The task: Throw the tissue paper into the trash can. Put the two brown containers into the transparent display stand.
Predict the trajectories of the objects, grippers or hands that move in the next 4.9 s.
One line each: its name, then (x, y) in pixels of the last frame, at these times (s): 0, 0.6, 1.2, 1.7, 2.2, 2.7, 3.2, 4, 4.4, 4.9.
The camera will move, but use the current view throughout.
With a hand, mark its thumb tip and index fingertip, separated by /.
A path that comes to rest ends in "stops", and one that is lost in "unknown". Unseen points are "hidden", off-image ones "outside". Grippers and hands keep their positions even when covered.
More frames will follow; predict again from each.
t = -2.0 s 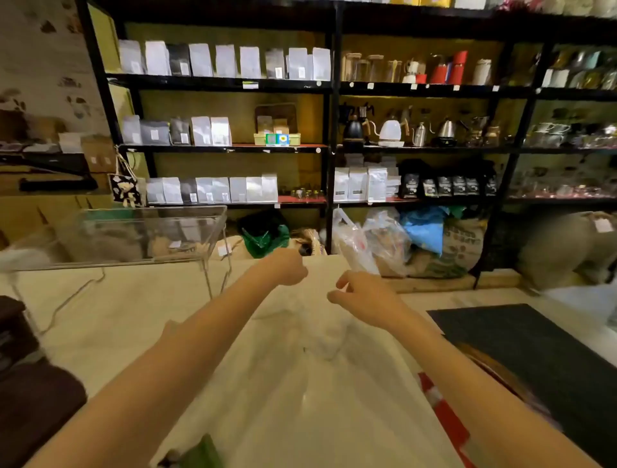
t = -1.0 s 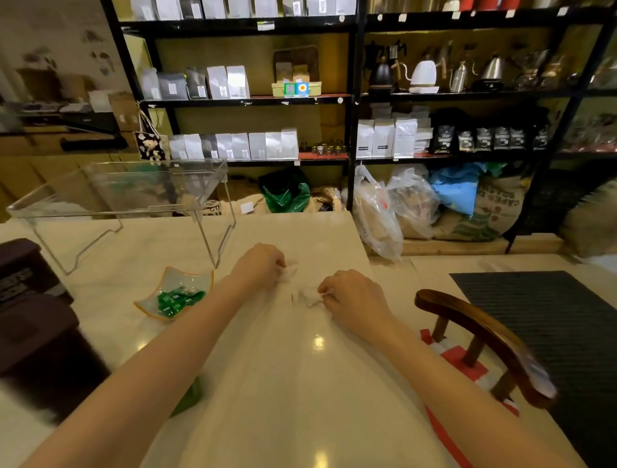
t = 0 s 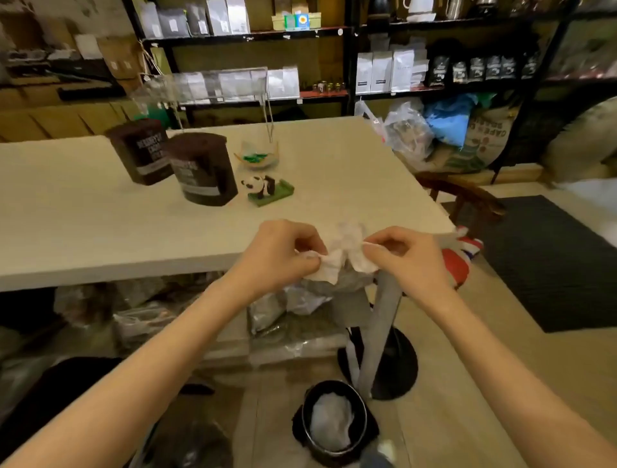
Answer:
small white tissue: (326, 266) (305, 400) (324, 428) hidden hidden hidden hidden hidden hidden hidden
crumpled white tissue: (354, 246) (332, 387) (334, 419) hidden hidden hidden hidden hidden hidden hidden
brown cocoa container: (202, 169) (202, 169) (202, 169) (202, 169) (202, 169) (202, 169) (202, 169) (192, 137) (163, 62) (155, 44)
left hand: (315, 258)/(326, 255) (298, 397)/(305, 392) (320, 430)/(325, 427) (317, 423)/(315, 414) (296, 373)/(292, 356) (211, 229)/(208, 207) (211, 183)/(161, 154) (200, 140)/(174, 108) (160, 67)/(146, 34) (147, 54)/(148, 28)
right hand: (364, 244)/(361, 240) (346, 395)/(342, 389) (341, 429)/(339, 426) (338, 421)/(336, 414) (312, 394)/(314, 372) (240, 266)/(241, 240) (214, 171)/(229, 142) (181, 127)/(194, 109) (155, 48)/(164, 35) (145, 38)/(158, 22)

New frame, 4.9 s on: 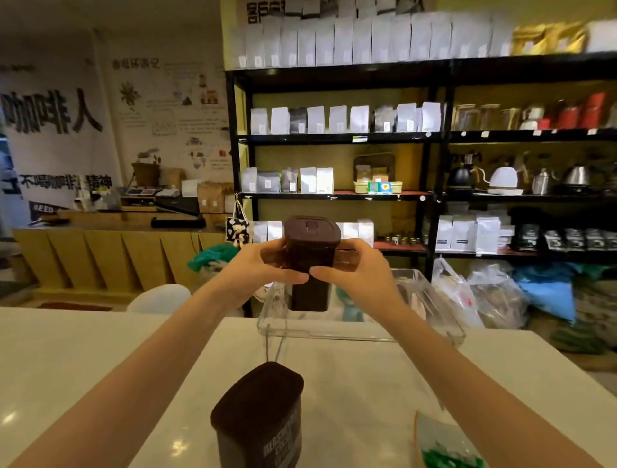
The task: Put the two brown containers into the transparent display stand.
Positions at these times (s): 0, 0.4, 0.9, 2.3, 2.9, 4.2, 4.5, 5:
brown cocoa container: (310, 262) (300, 276) (297, 266) (293, 256) stops
brown cocoa container: (260, 420) (260, 420) (260, 420) (260, 420) (263, 427) (328, 284) (331, 282) (333, 271)
left hand: (304, 282)/(309, 247) (293, 289)/(296, 260) (292, 273)/(292, 245) (247, 302)/(261, 289) outside/(261, 427) (330, 295)/(324, 275) (331, 291)/(327, 270) (335, 276)/(328, 262)
right hand: (310, 266)/(327, 243) (299, 280)/(313, 258) (300, 274)/(313, 252) (295, 362)/(286, 330) outside/(287, 390) (332, 290)/(336, 258) (335, 288)/(349, 268) (344, 280)/(352, 268)

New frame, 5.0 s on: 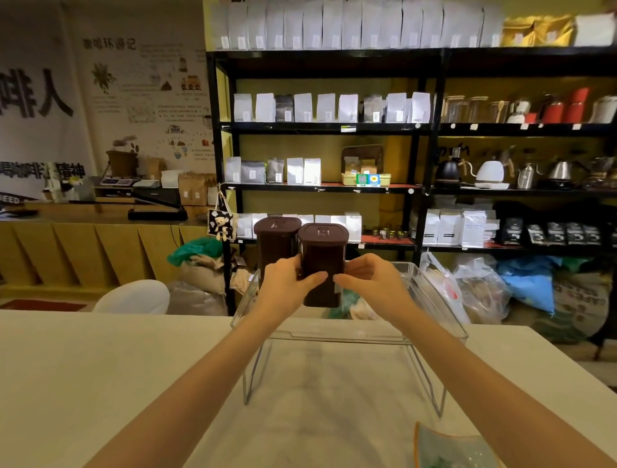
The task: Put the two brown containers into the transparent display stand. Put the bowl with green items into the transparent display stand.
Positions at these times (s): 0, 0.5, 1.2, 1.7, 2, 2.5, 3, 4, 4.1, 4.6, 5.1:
bowl with green items: (455, 451) (455, 451) (455, 451) (455, 451) (455, 451) outside (452, 454) (399, 298) (398, 297) (395, 279) (392, 269)
left hand: (324, 271)/(316, 254) (324, 262)/(312, 259) (321, 263)/(305, 279) (344, 279)/(330, 283) (418, 377)/(393, 317) outside/(445, 440) outside/(452, 437) (407, 323)/(381, 286) (404, 321)/(379, 283) (399, 292)/(385, 273) (397, 284)/(386, 270)
right hand: (334, 275)/(344, 262) (333, 288)/(335, 260) (331, 292)/(335, 259) (387, 321)/(380, 287) (489, 451)/(469, 390) outside/(497, 456) outside/(508, 429) (432, 305)/(423, 299) (429, 303)/(422, 293) (428, 302)/(423, 283) (432, 302)/(424, 281)

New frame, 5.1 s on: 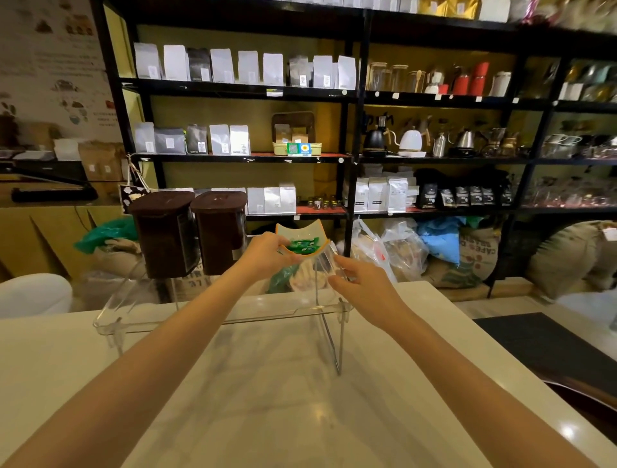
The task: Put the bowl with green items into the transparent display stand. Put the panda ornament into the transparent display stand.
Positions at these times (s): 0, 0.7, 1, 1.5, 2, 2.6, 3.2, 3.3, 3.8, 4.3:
panda ornament on green base: outside outside outside outside outside (364, 390) (300, 253) (298, 255) (298, 263) (302, 264)
left hand: (302, 256)/(293, 242) (305, 249)/(293, 231) (361, 325)/(356, 292) outside outside (353, 400)/(354, 362) (290, 255)/(285, 232) (290, 256)/(283, 233) (289, 260)/(282, 240) (293, 257)/(285, 242)
right hand: (327, 271)/(323, 250) (343, 280)/(340, 261) (397, 350)/(387, 322) outside outside (395, 416)/(375, 354) (319, 267)/(317, 243) (317, 271)/(315, 249) (315, 273)/(312, 261) (326, 266)/(317, 265)

